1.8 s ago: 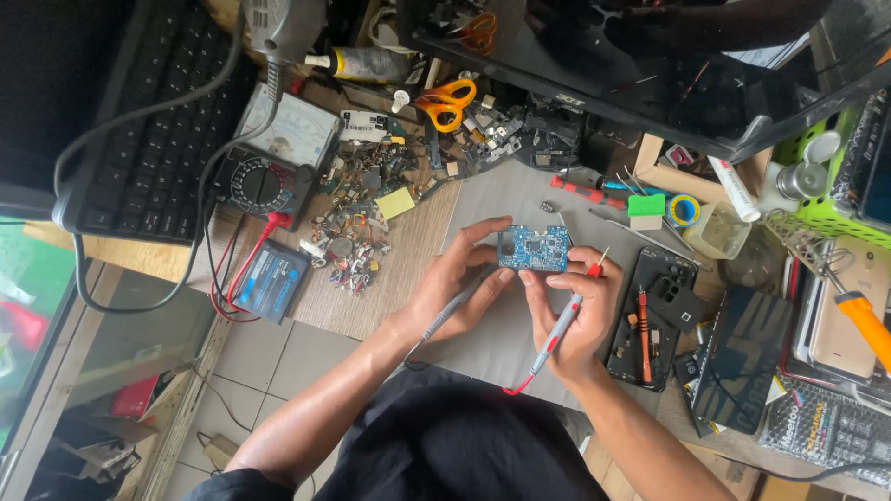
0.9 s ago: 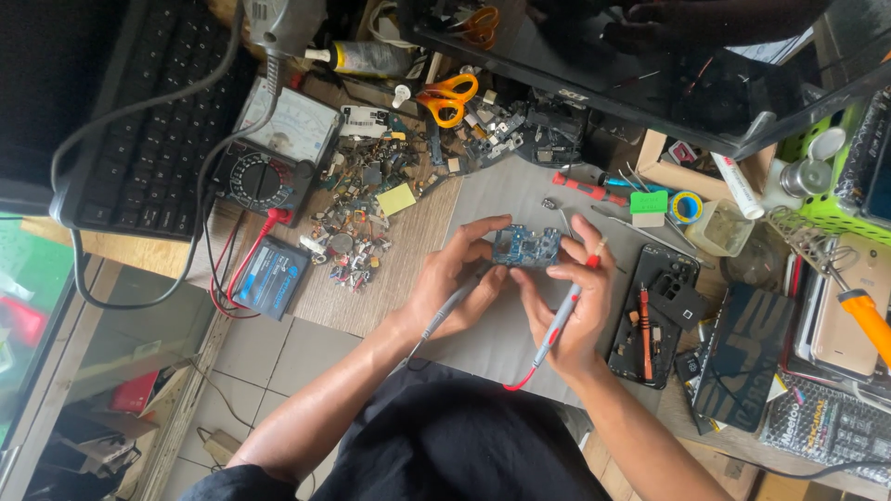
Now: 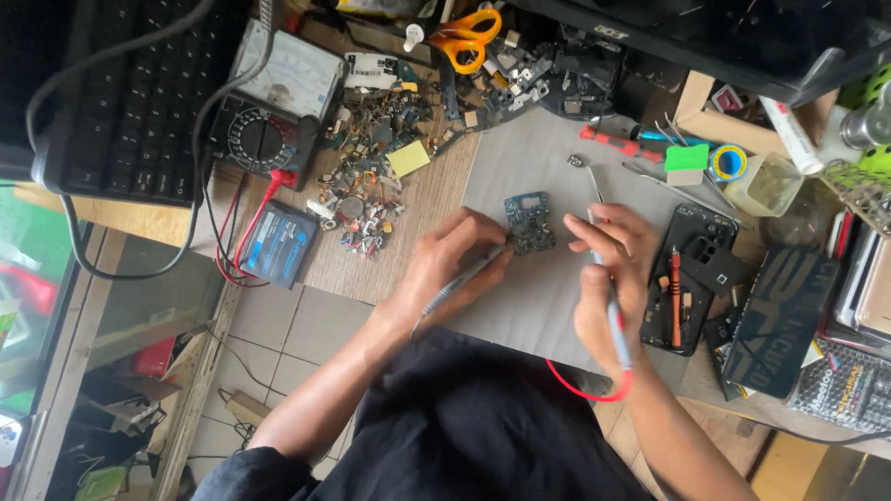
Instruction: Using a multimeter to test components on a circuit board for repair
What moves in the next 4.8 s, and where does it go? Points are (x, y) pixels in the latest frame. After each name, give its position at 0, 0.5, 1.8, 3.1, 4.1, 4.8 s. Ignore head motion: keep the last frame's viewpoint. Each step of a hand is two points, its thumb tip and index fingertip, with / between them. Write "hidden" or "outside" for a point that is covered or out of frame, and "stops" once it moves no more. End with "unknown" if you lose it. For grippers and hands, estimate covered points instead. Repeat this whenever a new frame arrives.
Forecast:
gray multimeter probe with red tip and lead: (611, 306) (612, 262) (602, 278) stops
gray multimeter probe with black tip and lead: (461, 283) (469, 290) (477, 291) (477, 294) (481, 296) (474, 301)
left hand: (510, 263)/(507, 240) (520, 266)/(516, 251) (526, 256)/(517, 249) (521, 258)/(517, 250) (524, 259)/(515, 252) (528, 266)/(506, 262)
right hand: (591, 262)/(569, 219) (551, 225)/(567, 224) (549, 253)/(553, 246) stops

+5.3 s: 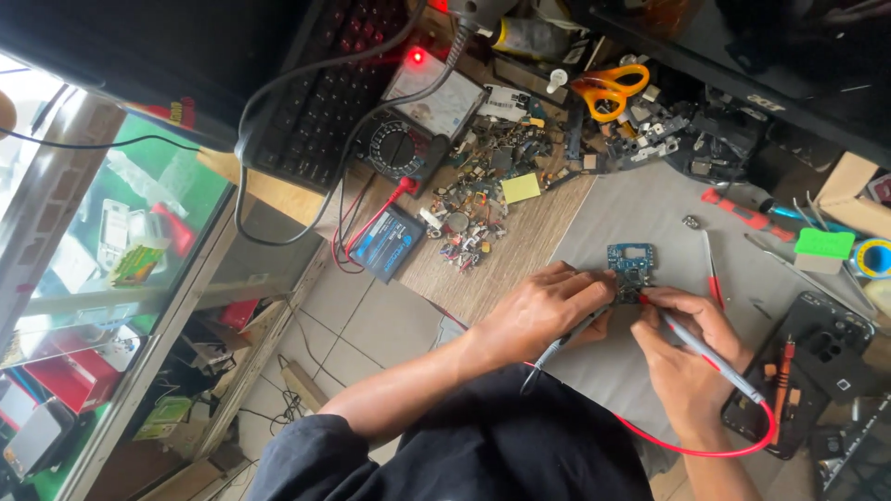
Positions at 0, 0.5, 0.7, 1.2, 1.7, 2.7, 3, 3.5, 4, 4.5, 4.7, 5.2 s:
gray multimeter probe with red tip and lead: (702, 351) (701, 349) (701, 349) (700, 350) (700, 351) (702, 351) (698, 345) (701, 347) (702, 348) (701, 348) (722, 361) (717, 354)
left hand: (609, 311)/(603, 300) (613, 321)/(602, 304) (611, 315)/(600, 305) (624, 315)/(616, 302) (632, 316)/(617, 303) (625, 319)/(611, 311) (606, 317)/(598, 306) (607, 311)/(600, 300) (602, 306)/(600, 302) (608, 316)/(599, 306) (621, 324)/(609, 315) (632, 320)/(616, 304)
right hand: (652, 312)/(653, 301) (653, 314)/(654, 303) (652, 317)/(654, 304) (649, 309)/(655, 302) (652, 308)/(655, 302) (647, 309)/(655, 298) (648, 310)/(650, 295) (649, 315)/(652, 300) (651, 316)/(651, 302) (653, 317)/(653, 299) (675, 305)/(682, 300) (666, 300)/(675, 296)

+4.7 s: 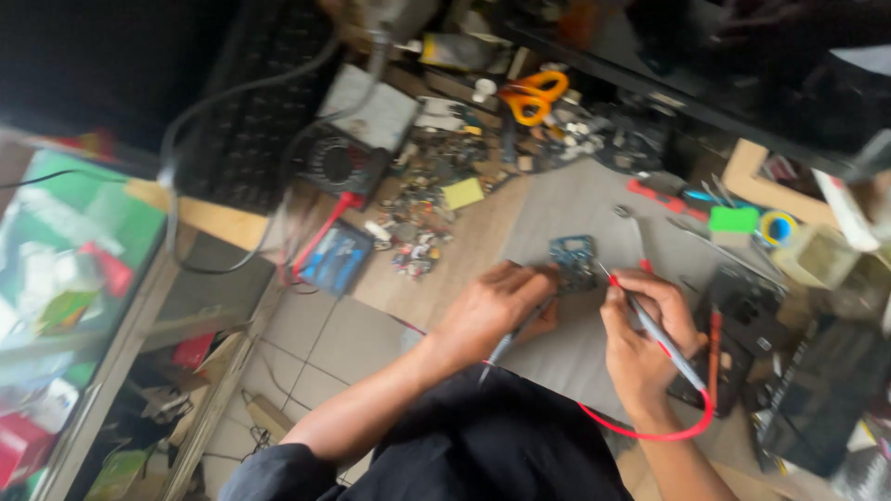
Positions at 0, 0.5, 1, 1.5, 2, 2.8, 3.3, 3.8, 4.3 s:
gray multimeter probe with red tip and lead: (657, 334) (651, 328) (645, 329) (643, 329) (642, 329) (644, 329) (643, 328) (640, 326) (637, 324)
left hand: (564, 311)/(553, 304) (572, 306)/(557, 293) stops
right hand: (612, 288)/(617, 283) (604, 284)/(610, 279) (594, 294)/(599, 287) (596, 291)/(599, 286) (596, 291)/(600, 285) (595, 291)/(599, 283) (596, 292)/(600, 285) (591, 292)/(598, 282) (585, 290)/(592, 281)

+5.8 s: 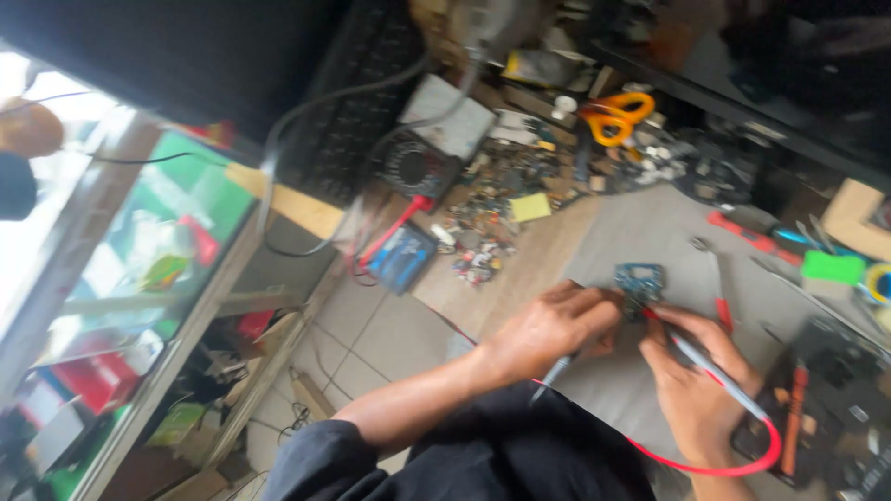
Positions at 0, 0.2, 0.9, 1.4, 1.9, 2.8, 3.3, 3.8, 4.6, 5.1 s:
left hand: (617, 335)/(604, 334) (605, 327)/(600, 331) (605, 326)/(598, 333) (606, 324)/(600, 332) (615, 333)/(599, 336) (604, 323)/(600, 334) (602, 324)/(600, 334) (632, 340)/(609, 333) (630, 337)/(609, 333) (608, 331)/(601, 334)

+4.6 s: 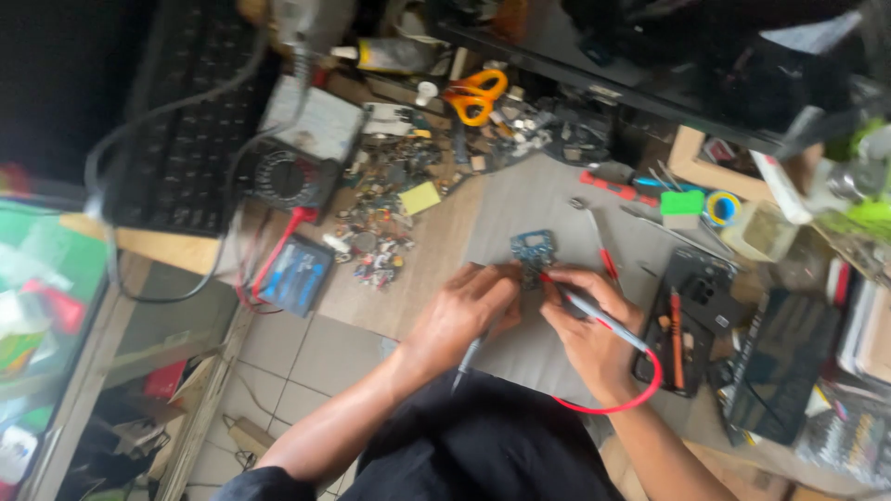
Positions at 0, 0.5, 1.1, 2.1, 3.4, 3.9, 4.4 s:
left hand: (531, 304)/(512, 304) (514, 302)/(507, 307) (513, 299)/(505, 307) (515, 299)/(505, 306) (533, 302)/(516, 294) (531, 300)/(514, 295) (520, 301)/(509, 302)

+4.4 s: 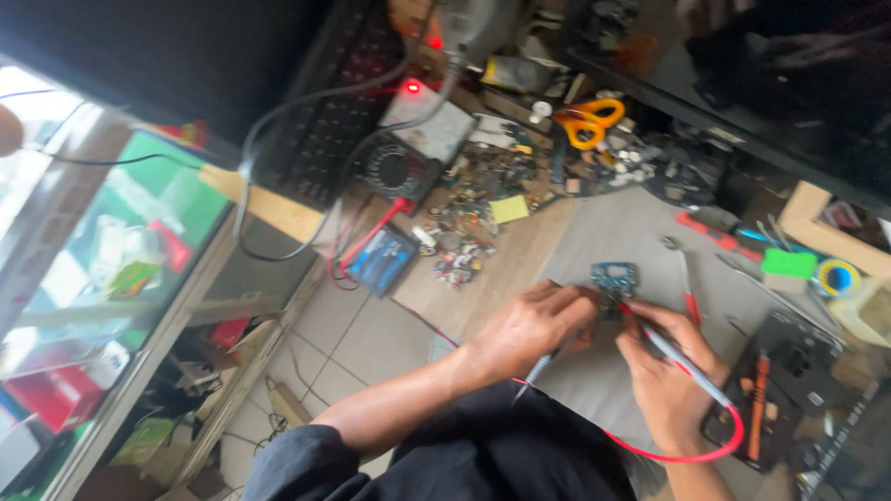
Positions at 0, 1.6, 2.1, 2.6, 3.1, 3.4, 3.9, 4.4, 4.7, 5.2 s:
small blue circuit board: (614, 288) (614, 288) (614, 288) (621, 295) (701, 269) (772, 210) (739, 234) stops
gray multimeter probe with red tip and lead: (677, 358) (702, 370) (678, 359) (672, 352) (831, 347) (874, 325) (851, 327) (838, 331) stops
gray multimeter probe with black tip and lead: (553, 351) (546, 334) (540, 491) (563, 360) (580, 267) (616, 194) (606, 200) (613, 206) stops
left hand: (593, 328)/(582, 327) (592, 312)/(576, 301) outside outside (674, 254)/(671, 257) (739, 179)/(736, 177) (694, 210)/(747, 178) (695, 215)/(755, 188) (687, 218)/(750, 188) (687, 218)/(755, 186)
right hand: (633, 325)/(636, 305) (667, 315)/(673, 308) (634, 313)/(662, 304) (628, 312)/(648, 307) (748, 268)/(791, 268) (739, 262)/(849, 243) (733, 279)/(818, 265) (746, 269)/(805, 274) (747, 266)/(805, 271) (745, 266)/(798, 271)

